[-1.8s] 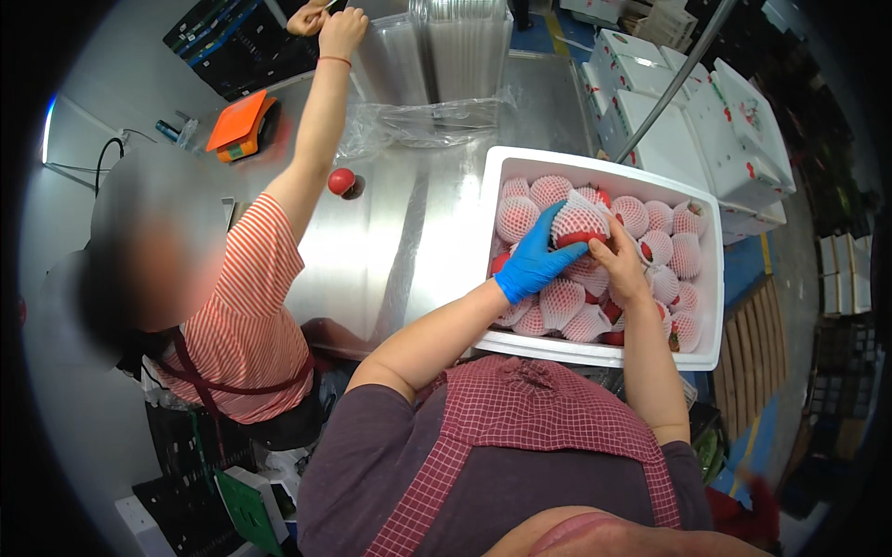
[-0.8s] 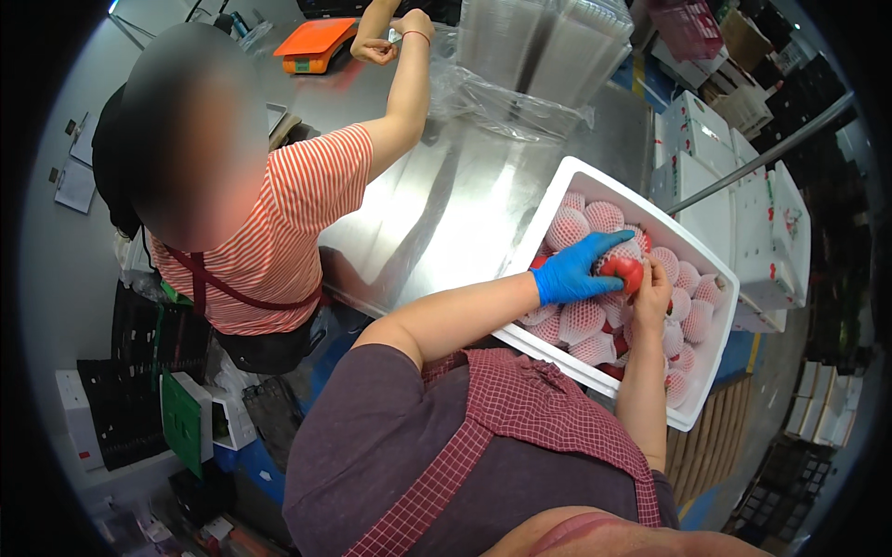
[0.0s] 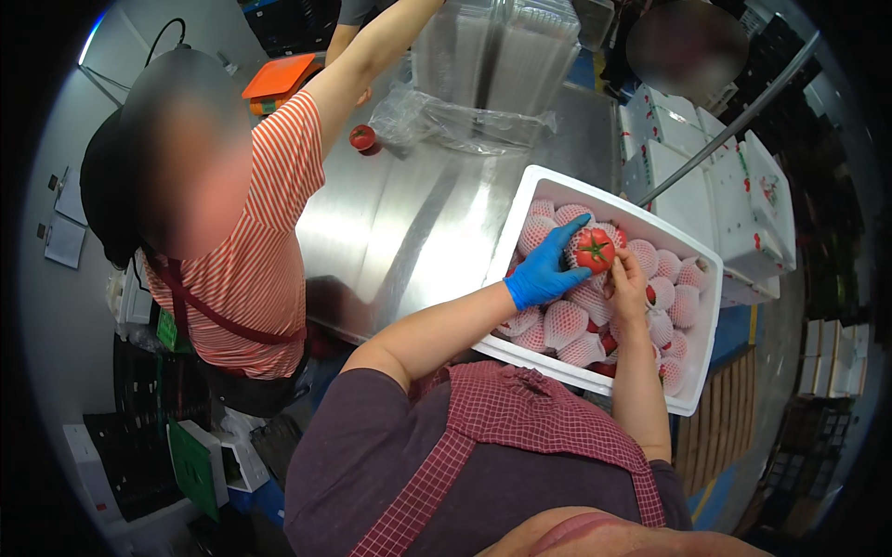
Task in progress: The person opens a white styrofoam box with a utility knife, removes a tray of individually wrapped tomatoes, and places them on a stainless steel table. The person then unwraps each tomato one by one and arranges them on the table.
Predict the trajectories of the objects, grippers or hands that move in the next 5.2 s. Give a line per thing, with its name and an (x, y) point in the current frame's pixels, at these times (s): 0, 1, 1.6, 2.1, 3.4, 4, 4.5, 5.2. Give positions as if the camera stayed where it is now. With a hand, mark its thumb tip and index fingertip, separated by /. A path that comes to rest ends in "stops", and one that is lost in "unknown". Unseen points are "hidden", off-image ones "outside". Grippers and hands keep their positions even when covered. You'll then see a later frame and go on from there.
right hand: (616, 257)/(609, 253) (596, 278)/(609, 242) (587, 282)/(611, 241) (585, 283)/(606, 243) (583, 283)/(603, 243) (584, 283)/(603, 244) (581, 280)/(603, 239) (598, 278)/(614, 254)

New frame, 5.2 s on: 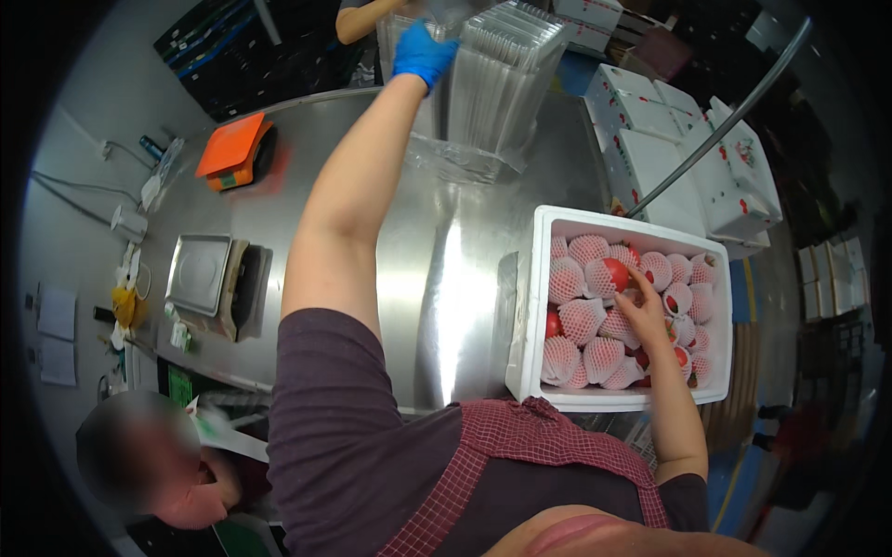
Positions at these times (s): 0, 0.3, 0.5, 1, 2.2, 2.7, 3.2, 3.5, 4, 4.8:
bagged stack of clear plastic containers: (471, 91) (478, 85) (464, 83) (456, 86) (461, 85) (470, 85) (467, 85) (468, 85) (472, 86) (456, 103)
left hand: (450, 35)/(427, 19) outside (441, 1)/(442, 11) (445, 7)/(443, 20) (450, 7)/(445, 19) (448, 8)/(445, 20) (449, 10)/(445, 21) (448, 9)/(445, 20) (450, 8)/(445, 21) (474, 196)/(465, 168)
right hand: (616, 297)/(625, 269) (622, 264)/(631, 243) (569, 122)/(572, 107) outside outside outside outside outside outside (604, 193)/(596, 167)

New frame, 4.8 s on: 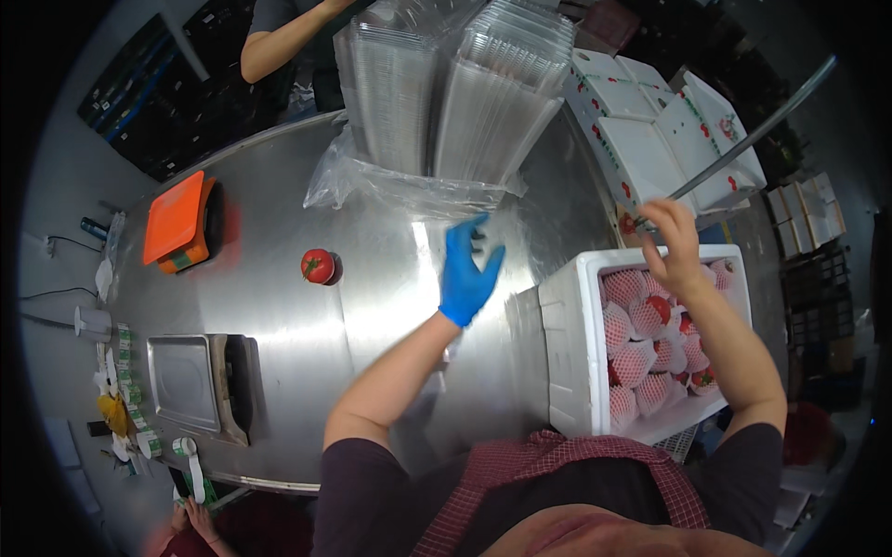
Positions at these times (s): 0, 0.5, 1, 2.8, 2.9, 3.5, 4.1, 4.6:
bagged stack of clear plastic containers: (446, 104) (446, 104) (446, 104) (491, 97) (496, 99) (507, 104) (528, 244) (528, 244)
red tomato: (654, 313) (654, 313) (635, 302) (654, 321) (655, 320) (660, 318) (651, 322) (642, 311)
white foam net sleeve: (643, 317) (643, 317) (620, 305) (632, 327) (634, 326) (636, 324) (625, 321) (617, 307)
left hand: (503, 249)/(487, 217) (571, 364)/(566, 333) (623, 396)/(624, 370) (510, 65)/outside (515, 68)/outside (510, 59)/outside (511, 89)/(430, 48) (617, 326)/(602, 302)
right hand: (653, 237)/(648, 211) (650, 341)/(665, 302) (623, 315)/(627, 270) (644, 343)/(648, 313) (645, 342)/(649, 312) (650, 342)/(654, 311) (645, 333)/(648, 296) (640, 315)/(637, 283)

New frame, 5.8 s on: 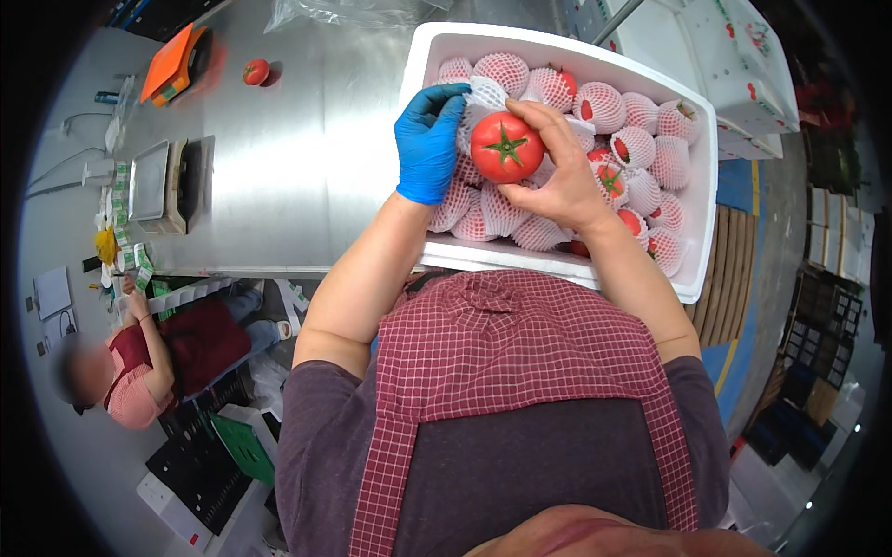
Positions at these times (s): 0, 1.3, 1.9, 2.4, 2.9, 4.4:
white styrofoam box: (560, 160) (560, 160) (560, 160) (560, 160) (560, 160) (548, 103)
red tomato: (506, 146) (338, 114) (331, 151) (344, 151) (356, 149) (359, 85)
white foam net sleeve: (481, 100) (491, 19) stops
left hand: (462, 103)/(463, 88) (332, 108)/(330, 94) (335, 160)/(332, 142) (327, 155)/(348, 147) (337, 148)/(355, 146) (333, 85)/(361, 75)
right hand: (508, 186)/(513, 106) (529, 128)/(527, 108) (470, 116)/(476, 76) (466, 123)/(481, 72) (468, 128)/(474, 81) (688, 211)/(685, 195)

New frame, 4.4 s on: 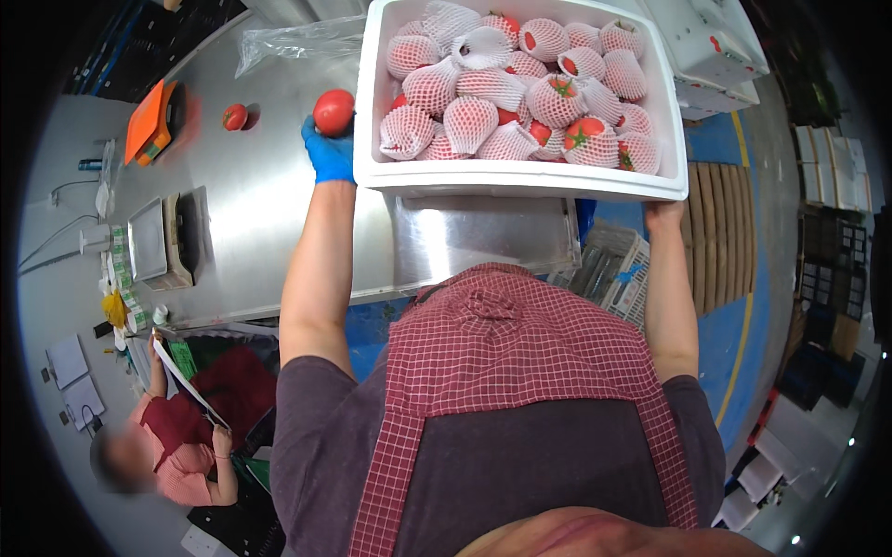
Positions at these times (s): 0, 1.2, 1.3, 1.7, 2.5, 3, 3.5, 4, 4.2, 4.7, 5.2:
red tomato: (334, 113) (338, 243) stops
red tomato: (556, 100) (541, 92) (536, 95) (549, 76) (295, 208) (287, 211) stops
red tomato: (470, 123) hidden hidden hidden (471, 120) (474, 128) (467, 132) (411, 85) (302, 109) (309, 101) (318, 92)
red tomato: hidden hidden hidden hidden (475, 80) (475, 80) (475, 80) (479, 82) (480, 84) (472, 103) (453, 84)
white foam net sleeve: (552, 109) (515, 91) (511, 93) (515, 101) hidden hidden hidden hidden hidden hidden hidden
white foam net sleeve: (470, 123) hidden hidden hidden (462, 122) (473, 145) (463, 139) (450, 132) stops
white foam net sleeve: hidden hidden hidden hidden (475, 80) (475, 80) (475, 80) (479, 82) (482, 87) (484, 96) (489, 79)
left hand: (309, 118)/(334, 103) (518, 95)/(508, 72) (505, 93)/(501, 77) (533, 118)/(509, 57) (294, 197)/(281, 209) (472, 131)/(465, 104) (470, 151)/(465, 107) (424, 105)/(405, 75) (309, 112)/(303, 105) (354, 106)/(332, 88) (468, 111)/(442, 62)
right hand: (676, 171)/(670, 157) (527, 115)/(537, 68) (524, 113)/(536, 69) (582, 55)/(534, 70) (479, 134)/(465, 93) (482, 130)/(481, 118) (479, 154)/(474, 113) (483, 101)/(487, 63) (492, 106)/(501, 72) (478, 106)/(483, 70) (482, 106)/(467, 60)

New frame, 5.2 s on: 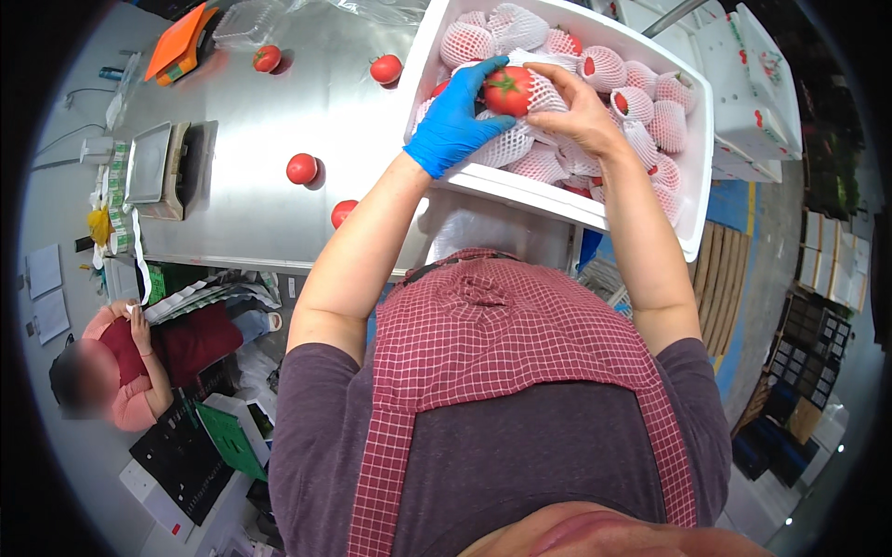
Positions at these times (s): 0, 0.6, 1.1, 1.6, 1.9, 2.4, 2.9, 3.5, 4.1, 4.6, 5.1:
red tomato: (510, 91) (355, 65) (314, 111) stops
red tomato: (479, 84) (479, 83) (489, 85) (490, 78) (332, 64) (346, 94) stops
red tomato: (467, 45) (467, 45) (467, 45) (467, 45) (465, 43) (499, 56) (489, 64) (457, 59) (346, 58) (346, 58) hidden
white foam net sleeve: (481, 83) (482, 83) (532, 91) (528, 93) (477, 88) hidden hidden hidden hidden hidden hidden
white foam net sleeve: (467, 45) (467, 45) (467, 45) (467, 45) (465, 43) (514, 46) (514, 62) (543, 62) (498, 101) (546, 139) (278, 102)
left hand: (515, 120)/(505, 64) (332, 69)/(373, 59) (441, 88)/(424, 53) (491, 96)/(486, 50) (334, 64)/(332, 67) (505, 85)/(475, 39) (500, 76)/(482, 48) (422, 45)/(474, 45) (396, 70)/(412, 48) (537, 145)/(547, 121) (244, 132)/(257, 139)
right hand: (531, 119)/(527, 69) (493, 92)/(506, 61) (548, 126)/(549, 104) (544, 85)/(546, 82) (479, 64)/(479, 29) (512, 58)/(530, 61) (527, 70)/(528, 80) (557, 63)/(560, 71) (517, 109)/(519, 83) (578, 141)/(571, 122) (511, 159)/(507, 109)

